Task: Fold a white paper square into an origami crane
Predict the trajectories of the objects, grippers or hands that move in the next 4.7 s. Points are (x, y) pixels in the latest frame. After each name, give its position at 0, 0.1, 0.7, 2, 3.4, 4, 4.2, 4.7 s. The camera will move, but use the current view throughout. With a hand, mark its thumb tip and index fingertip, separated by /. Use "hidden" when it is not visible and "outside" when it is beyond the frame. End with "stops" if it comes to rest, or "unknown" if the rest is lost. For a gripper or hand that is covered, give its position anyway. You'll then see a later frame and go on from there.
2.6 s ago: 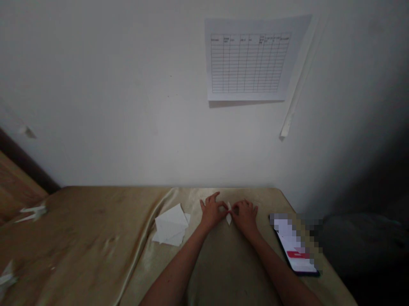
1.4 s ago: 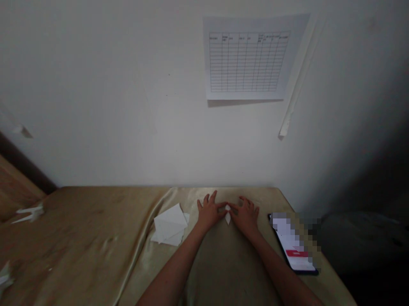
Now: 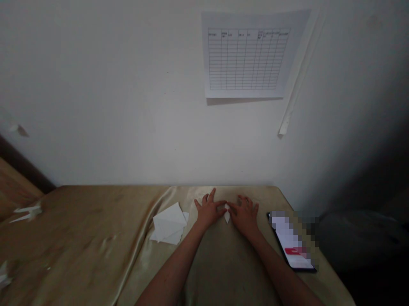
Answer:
right hand: (230, 210)/(229, 203) (230, 210)/(229, 202) (231, 209)/(233, 201) (230, 209)/(230, 207) (230, 210)/(228, 210) stops

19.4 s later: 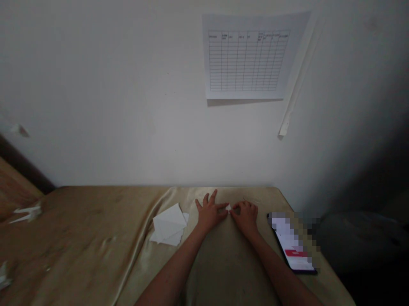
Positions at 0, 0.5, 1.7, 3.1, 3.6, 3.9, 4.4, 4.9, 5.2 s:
left hand: (228, 213)/(228, 204) (226, 213)/(228, 203) (229, 208)/(228, 205) (225, 214)/(226, 203) (226, 214)/(226, 202) (226, 214)/(225, 204) (226, 214)/(226, 209) (226, 215)/(226, 212) (225, 216)/(226, 214)

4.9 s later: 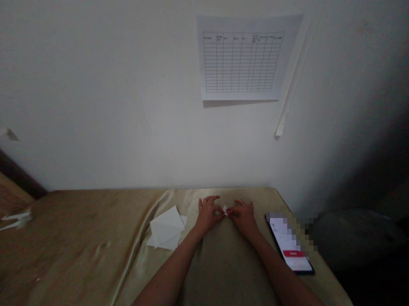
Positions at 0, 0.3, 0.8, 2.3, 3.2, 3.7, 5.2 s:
left hand: (224, 217)/(224, 214) (223, 218)/(224, 216) (223, 218)/(224, 217) (224, 218)/(226, 216) (223, 218)/(224, 215) (222, 217)/(223, 203) (222, 214)/(223, 211)

